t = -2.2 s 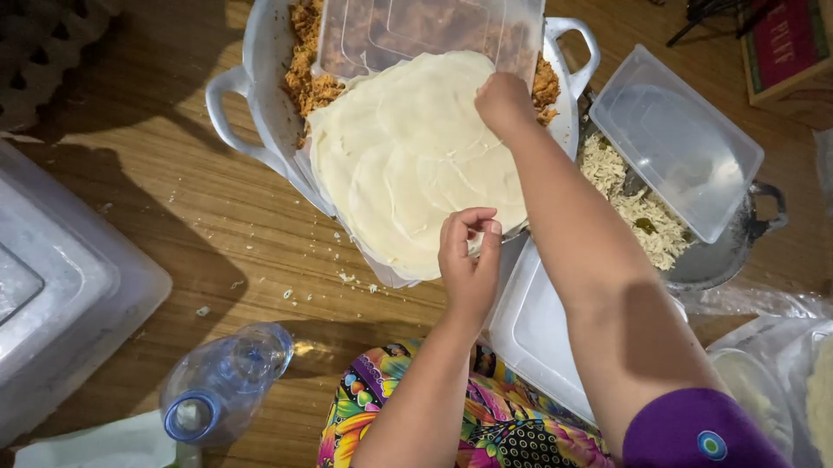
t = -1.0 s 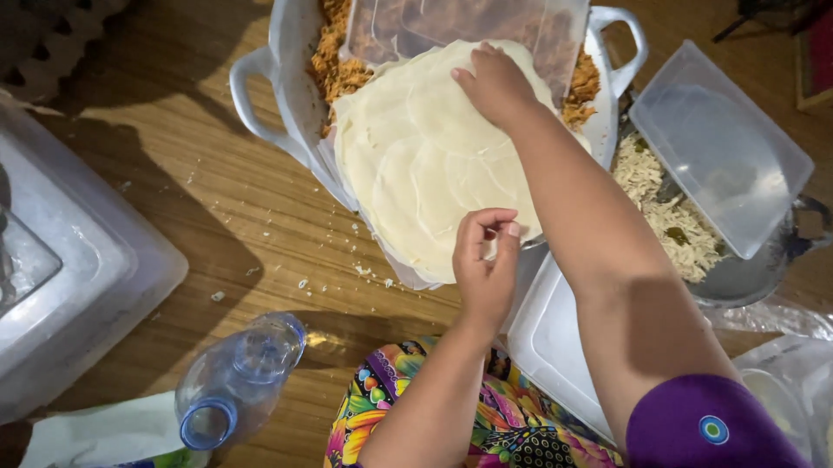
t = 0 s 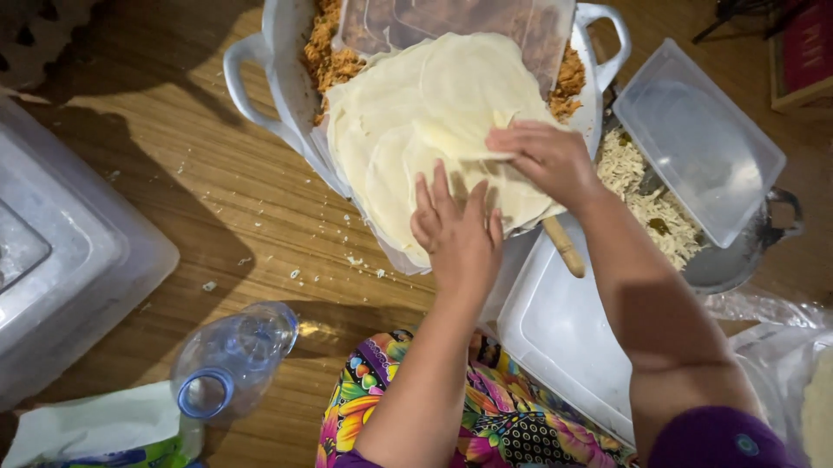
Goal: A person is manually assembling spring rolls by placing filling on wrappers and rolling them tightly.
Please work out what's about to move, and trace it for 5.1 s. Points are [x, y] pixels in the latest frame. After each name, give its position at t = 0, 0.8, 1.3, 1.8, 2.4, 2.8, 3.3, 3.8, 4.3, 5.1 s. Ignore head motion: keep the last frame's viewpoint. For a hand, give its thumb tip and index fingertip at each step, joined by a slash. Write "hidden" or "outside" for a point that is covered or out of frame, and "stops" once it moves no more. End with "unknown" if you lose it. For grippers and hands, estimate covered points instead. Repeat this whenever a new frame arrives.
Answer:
thin round spring roll wrapper: [466, 140] [658, 344] [721, 462] [714, 364] [637, 360] [621, 352] [635, 355] stops
pinch of shredded chicken: hidden hidden hidden hidden hidden hidden hidden hidden [671, 256] [722, 268]
left hand: [493, 210]/[485, 186] [652, 333]/[662, 302] [746, 455]/[724, 433] [702, 403]/[683, 397] [637, 349]/[638, 319] [624, 347]/[630, 306] [640, 348]/[635, 309] [644, 329]/[641, 300] stops
right hand: [500, 158]/[496, 144] [709, 341]/[696, 322] [768, 462]/[752, 458] [731, 405]/[725, 401] [667, 301]/[654, 287] [651, 305]/[647, 298] [669, 310]/[663, 303] [666, 265]/[676, 255] [673, 264]/[685, 256] [741, 262]/[738, 251]

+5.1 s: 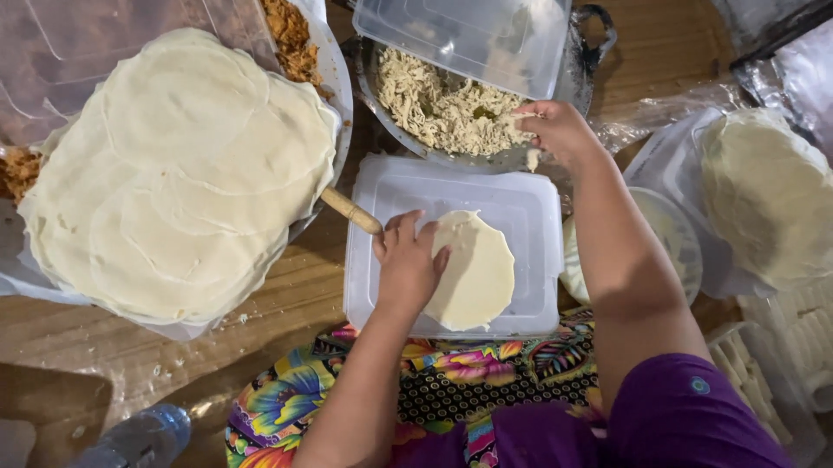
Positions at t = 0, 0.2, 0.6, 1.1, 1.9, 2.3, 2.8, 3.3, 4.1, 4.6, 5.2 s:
pinch of shredded chicken: [526, 133] [513, 155] [458, 274] [471, 287] [467, 287] [467, 287] [467, 287] [467, 287] [467, 287] [467, 287] [463, 281]
pinch of shredded chicken: hidden hidden hidden hidden [490, 164] [465, 251] [465, 265] [467, 267] [468, 264] [466, 284] hidden
left hand: [449, 251]/[436, 226] [443, 253]/[430, 229] [438, 267]/[433, 255] [453, 288]/[449, 276] [439, 252]/[430, 234] [464, 263]/[454, 260] [459, 276]/[451, 273] [458, 272]/[450, 271] [463, 275]/[457, 275] [460, 285]/[454, 282] [445, 296]/[439, 269]
right hand: [518, 125]/[517, 113] [512, 158]/[505, 143] [474, 284]/[466, 269] [481, 286]/[476, 271] [498, 166]/[495, 166] [471, 264]/[469, 243] [489, 293]/[485, 282] [487, 273]/[479, 263] [475, 269]/[473, 266] [526, 181]/[525, 179] [470, 295]/[464, 272]

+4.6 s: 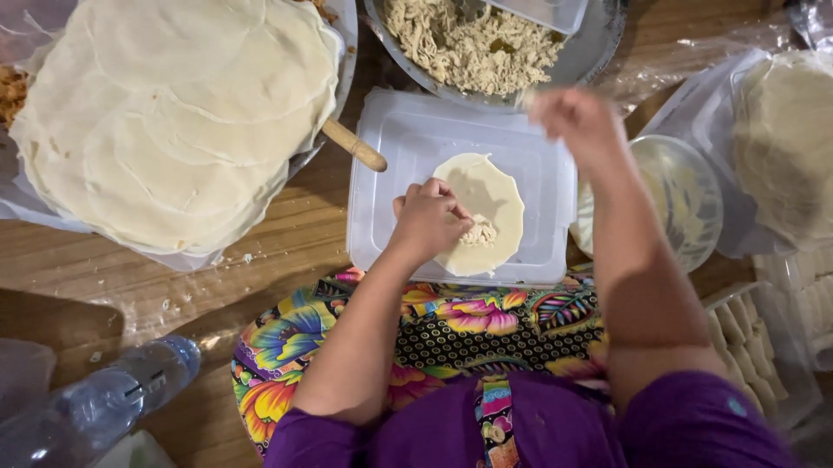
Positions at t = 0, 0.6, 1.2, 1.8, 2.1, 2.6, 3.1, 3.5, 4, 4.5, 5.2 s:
thin round spring roll wrapper: [476, 214] [476, 214] [476, 214] [476, 214] [476, 214] [476, 214] [476, 214] [476, 214] [476, 214] [476, 214] [452, 209]
metal spoon: [633, 239] [633, 239] [633, 239] [631, 227] [619, 220] [629, 233] [631, 221] [501, 234] [629, 209] [614, 234] [614, 234]
pinch of shredded chicken: [479, 233] [472, 226] [474, 224] [450, 211] stops
left hand: [467, 225]/[462, 223] [452, 238]/[447, 210] [462, 235]/[455, 214] [453, 226]/[444, 213] [433, 234]/[424, 219] [419, 228]/[415, 217] [408, 230]/[404, 220] [408, 231]/[405, 219] [446, 272]/[440, 264] [449, 272]/[445, 262] [434, 268]/[427, 262]
right hand: [543, 112]/[541, 110] [477, 238]/[473, 214] [499, 221]/[490, 213] [644, 221]/[654, 227] [646, 221]/[650, 225] [642, 246]/[634, 244] [650, 244]/[644, 233] [525, 244]/[525, 246] [640, 221]/[637, 217] [519, 235]/[518, 236] [475, 243]/[479, 242]

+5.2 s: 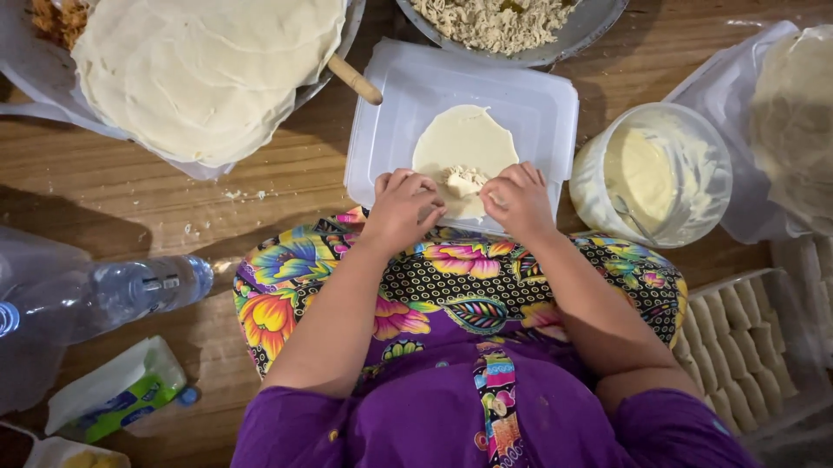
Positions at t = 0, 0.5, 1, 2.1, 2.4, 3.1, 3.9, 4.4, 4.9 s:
thin round spring roll wrapper: [465, 161] [464, 162] [470, 152] [475, 149] [477, 148] [487, 148] [477, 145] [477, 143] [482, 140]
left hand: [442, 212]/[436, 206] [444, 217]/[439, 209] [455, 187]/[448, 185] [422, 157]/[411, 154] [426, 160]/[418, 159] [481, 163]/[470, 163] [456, 147]/[451, 132] [467, 174]/[468, 155] [475, 143]/[470, 135]
right hand: [483, 193]/[487, 192] [495, 191]/[484, 182] [494, 196]/[498, 198] [454, 178]/[456, 159] [459, 182]/[456, 166] [521, 190]/[521, 175] [491, 162]/[483, 157] [481, 169]/[481, 152] [494, 141]/[491, 135]

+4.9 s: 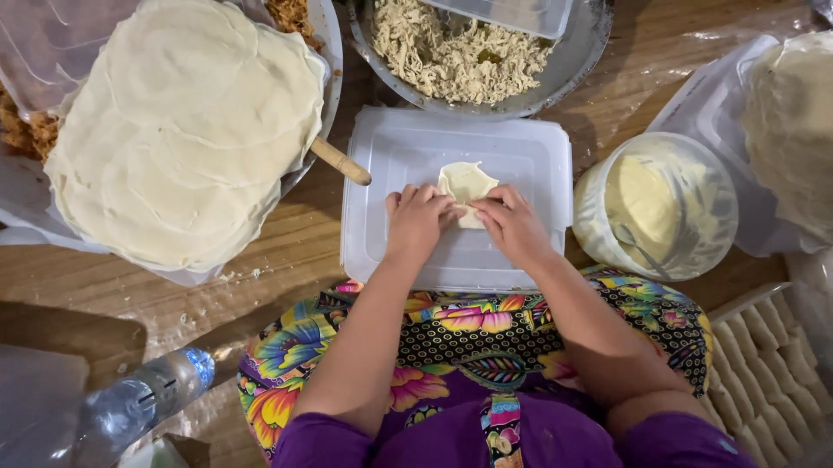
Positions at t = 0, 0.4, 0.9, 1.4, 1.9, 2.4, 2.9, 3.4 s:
thin round spring roll wrapper: [467, 195] [466, 188] [469, 185] [467, 215] [467, 210] [467, 201] [472, 192] [454, 228]
left hand: [460, 214]/[454, 204] [449, 215]/[452, 201] [453, 203]/[456, 190] [444, 230]/[445, 222] [451, 238]/[449, 212] [444, 209]/[441, 200] [446, 209]/[450, 184] [409, 196]/[470, 194]
right hand: [479, 214]/[476, 206] [485, 214]/[479, 198] [485, 205]/[481, 188] [492, 225]/[487, 217] [477, 230]/[471, 211] [489, 203]/[486, 197] [487, 198]/[483, 177] [430, 236]/[445, 188]

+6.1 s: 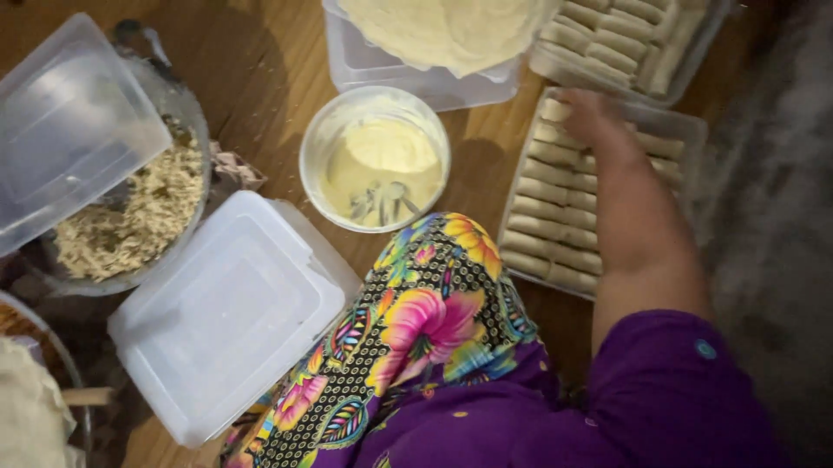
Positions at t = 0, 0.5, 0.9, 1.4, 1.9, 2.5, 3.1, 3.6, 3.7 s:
right hand: [568, 123]/[562, 99] [535, 78]/[532, 63] unknown

